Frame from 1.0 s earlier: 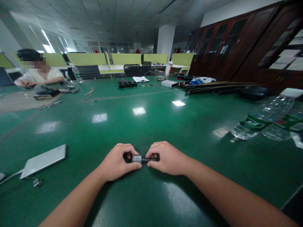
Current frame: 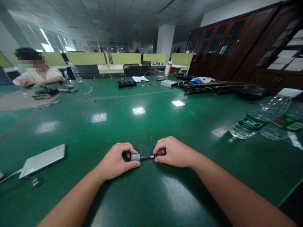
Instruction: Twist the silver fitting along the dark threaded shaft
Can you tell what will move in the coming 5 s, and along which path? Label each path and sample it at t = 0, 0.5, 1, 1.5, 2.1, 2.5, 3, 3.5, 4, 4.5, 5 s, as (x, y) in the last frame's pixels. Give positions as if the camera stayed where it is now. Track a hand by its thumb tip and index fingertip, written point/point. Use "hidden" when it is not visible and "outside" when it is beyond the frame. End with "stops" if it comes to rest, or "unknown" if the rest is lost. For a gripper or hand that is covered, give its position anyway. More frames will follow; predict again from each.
black coil spring: (160, 154) (150, 156) (149, 157) (149, 158) (152, 157) (153, 157) (159, 156) (161, 155) (150, 156) stops
right hand: (156, 160)/(154, 158) (148, 160)/(143, 157) (146, 161)/(143, 159) (147, 162)/(144, 159) (151, 161)/(147, 159) (151, 161)/(148, 159) (156, 161)/(154, 158) (157, 159)/(155, 157) (152, 159)/(146, 156) (147, 160)/(143, 157) (145, 158)/(142, 157)

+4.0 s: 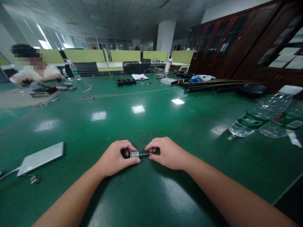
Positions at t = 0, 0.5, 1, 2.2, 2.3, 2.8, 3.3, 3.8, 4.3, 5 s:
black coil spring: (148, 154) (147, 155) (147, 154) (146, 155) (147, 155) (161, 149) (154, 153) (148, 154) stops
right hand: (151, 157)/(145, 154) (146, 158)/(141, 155) (144, 155)/(141, 155) (148, 159)/(145, 156) (148, 160)/(146, 157) (160, 154)/(157, 153) (152, 157)/(148, 152) (145, 158)/(141, 155) (144, 159)/(143, 158) (147, 160)/(145, 157)

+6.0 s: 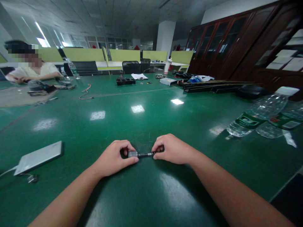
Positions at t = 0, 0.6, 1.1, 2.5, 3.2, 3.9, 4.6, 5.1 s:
black coil spring: (158, 152) (150, 154) (146, 154) (146, 155) (147, 155) (158, 151) (147, 154) (146, 154)
right hand: (155, 157)/(152, 155) (151, 157)/(146, 153) (143, 158)/(139, 155) (144, 158)/(141, 156) (146, 159)/(143, 157) (157, 156)/(154, 153) (148, 157)/(143, 154) (144, 157)/(140, 154)

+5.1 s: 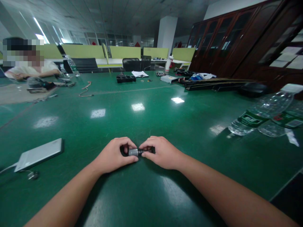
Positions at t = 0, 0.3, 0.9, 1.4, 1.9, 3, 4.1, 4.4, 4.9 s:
black coil spring: (145, 152) (145, 152) (145, 153) (148, 153) (159, 149) (148, 152) (145, 153) stops
right hand: (143, 155)/(139, 152) (141, 156)/(139, 153) (144, 156)/(141, 154) (146, 157)/(143, 155) (158, 154)/(154, 152) (149, 154)/(144, 152) (142, 157)/(139, 155) (143, 157)/(140, 154) (145, 157)/(142, 155)

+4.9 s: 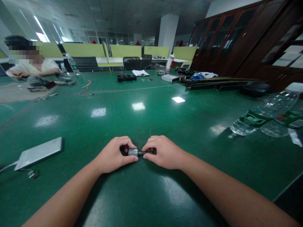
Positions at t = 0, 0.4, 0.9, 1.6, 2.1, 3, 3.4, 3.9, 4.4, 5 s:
black coil spring: (145, 153) (146, 152) (152, 152) (161, 149) (158, 149) (145, 152) (146, 153) (146, 153) (150, 152) (157, 151)
right hand: (145, 157)/(142, 155) (146, 157)/(143, 155) (150, 155)/(147, 154) (159, 152)/(156, 152) (155, 153)/(152, 152) (141, 156)/(138, 153) (142, 156)/(139, 154) (145, 157)/(143, 155) (148, 157)/(145, 154) (154, 156)/(151, 153)

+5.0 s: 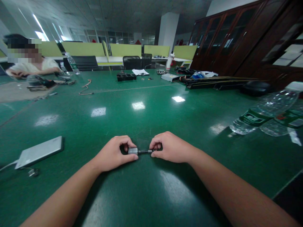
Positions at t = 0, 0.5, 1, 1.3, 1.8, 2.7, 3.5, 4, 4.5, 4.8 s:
black coil spring: (157, 149) (158, 149) (148, 151) (146, 150) (146, 151) (146, 151) (152, 151) (158, 149) (149, 151) (146, 152)
right hand: (153, 155)/(151, 152) (154, 154)/(152, 151) (149, 154)/(145, 150) (147, 154)/(143, 151) (142, 155)/(139, 152) (146, 155)/(142, 153) (150, 155)/(147, 153) (154, 154)/(152, 152) (150, 155)/(146, 151) (145, 155)/(141, 152)

